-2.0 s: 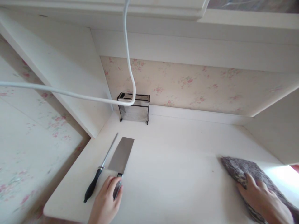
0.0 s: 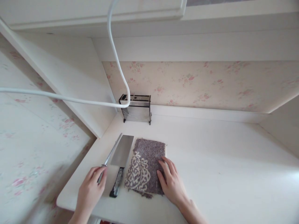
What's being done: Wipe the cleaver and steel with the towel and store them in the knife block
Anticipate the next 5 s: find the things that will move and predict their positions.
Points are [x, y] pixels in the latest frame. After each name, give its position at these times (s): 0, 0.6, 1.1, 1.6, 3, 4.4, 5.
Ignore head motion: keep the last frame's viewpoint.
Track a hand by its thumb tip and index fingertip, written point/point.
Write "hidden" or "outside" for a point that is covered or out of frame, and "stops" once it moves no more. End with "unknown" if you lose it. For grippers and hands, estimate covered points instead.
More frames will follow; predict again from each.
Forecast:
left hand: [107, 172]/[107, 168] [102, 172]/[101, 166] [143, 183]/[142, 183] [162, 177]/[154, 187] stops
right hand: [159, 172]/[158, 162] [159, 175]/[157, 164] [167, 166]/[165, 169] [164, 173]/[167, 183] stops

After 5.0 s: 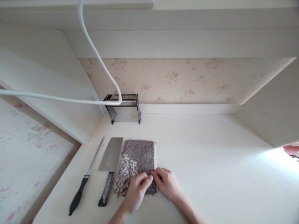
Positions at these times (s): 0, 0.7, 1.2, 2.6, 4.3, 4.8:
metal knife block with black frame: [123, 109] [123, 109] [123, 109] [123, 109] [122, 109] [133, 112]
left hand: [152, 176]/[145, 188] [152, 176]/[145, 187] [152, 176]/[145, 187] [152, 176]/[145, 187] [106, 104]/[109, 103] [119, 117]/[118, 108]
right hand: [153, 172]/[157, 181] [153, 172]/[157, 181] [153, 172]/[157, 181] [153, 172]/[157, 181] [130, 114]/[138, 104] [145, 116]/[145, 102]

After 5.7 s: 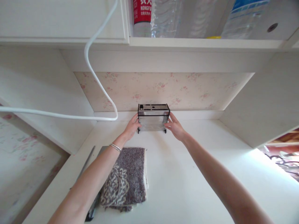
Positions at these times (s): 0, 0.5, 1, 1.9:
steel cleaver with black handle: [100, 158] [100, 158] [100, 158] [85, 177]
purple-gray patterned towel: [125, 177] [125, 177] [122, 178] [139, 180]
left hand: [141, 127]/[142, 113] [134, 131]/[134, 125] [86, 199]/[91, 192] [102, 193]/[97, 197]
right hand: [165, 125]/[166, 111] [162, 134]/[163, 128] [142, 165]/[141, 169] [145, 173]/[140, 172]

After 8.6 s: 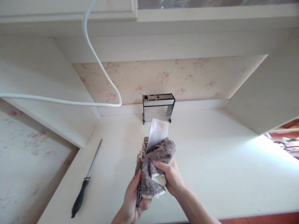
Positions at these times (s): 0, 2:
steel cleaver with black handle: [153, 144] [167, 173]
purple-gray patterned towel: [156, 167] [196, 135]
left hand: [142, 171]/[149, 184] [157, 207]/[160, 200]
right hand: [154, 164]/[154, 155] [197, 132]/[193, 129]

